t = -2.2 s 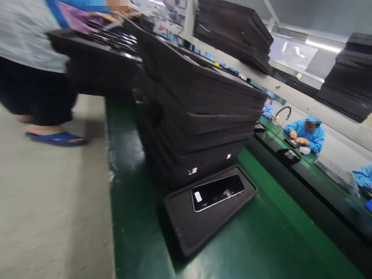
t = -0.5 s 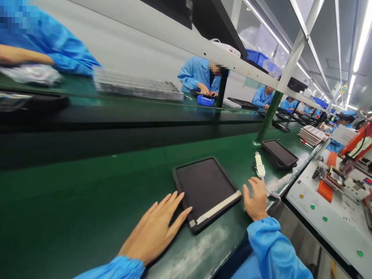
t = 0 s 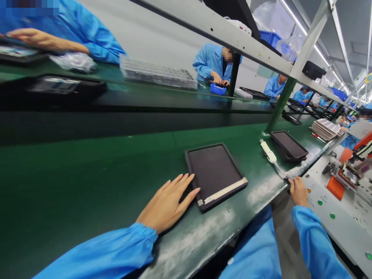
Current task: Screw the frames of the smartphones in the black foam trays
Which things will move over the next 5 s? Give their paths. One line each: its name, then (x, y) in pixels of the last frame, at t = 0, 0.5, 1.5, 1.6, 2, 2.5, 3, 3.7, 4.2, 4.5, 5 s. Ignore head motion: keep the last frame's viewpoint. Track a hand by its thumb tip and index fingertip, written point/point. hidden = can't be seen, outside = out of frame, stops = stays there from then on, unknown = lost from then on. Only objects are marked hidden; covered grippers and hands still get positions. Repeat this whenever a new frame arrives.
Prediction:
smartphone with open back: (350, 177) (350, 177) (350, 177) (350, 177) (345, 172) (341, 175) (212, 162) (199, 174) (201, 175) (202, 177) (203, 183)
right hand: (289, 179)/(288, 181) (292, 174)/(295, 175) (294, 175)/(296, 171) (297, 176)/(299, 173) (338, 174)/(342, 176) (346, 172)/(347, 184) (230, 182)/(222, 168) (226, 177)/(223, 173) (226, 177)/(224, 175) (226, 178)/(224, 175) (252, 160)/(256, 156)

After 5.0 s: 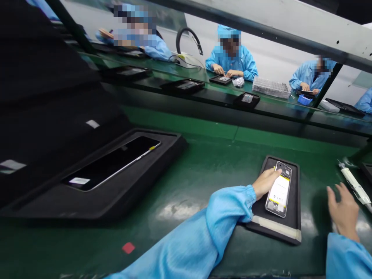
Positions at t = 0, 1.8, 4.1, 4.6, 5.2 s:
smartphone with open back: (279, 188) (277, 192) (268, 177) (268, 190) (270, 191)
white electric screwdriver: (355, 185) (313, 198) (328, 190) stops
left hand: (285, 168)/(284, 178) (260, 182)/(260, 176) (275, 195)/(275, 177) (258, 179)/(254, 165) (275, 201)/(267, 177)
right hand: (329, 190)/(334, 185) (312, 183)/(315, 164) (282, 179)/(280, 173) (289, 176)/(290, 173) (282, 181)/(283, 180)

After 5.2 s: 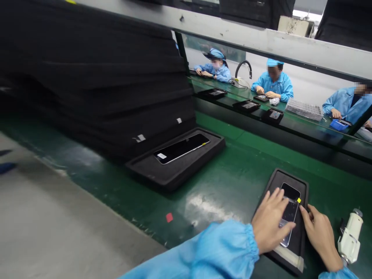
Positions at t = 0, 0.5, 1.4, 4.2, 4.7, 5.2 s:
black foam tray with tape strip: (282, 220) (282, 220) (282, 220) (194, 150) (176, 152) (174, 154)
smartphone with open back: (287, 213) (268, 198) (273, 196) (199, 143) (179, 145) (183, 145)
left hand: (292, 227)/(287, 197) (271, 195)/(276, 182) (277, 196)/(282, 179) (172, 176)/(175, 168) (148, 165)/(135, 182) (278, 204)/(278, 193)

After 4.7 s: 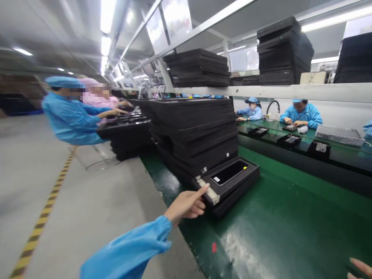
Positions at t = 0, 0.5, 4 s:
left hand: (213, 189)/(204, 202) (325, 249)/(323, 234) (340, 263)/(341, 244)

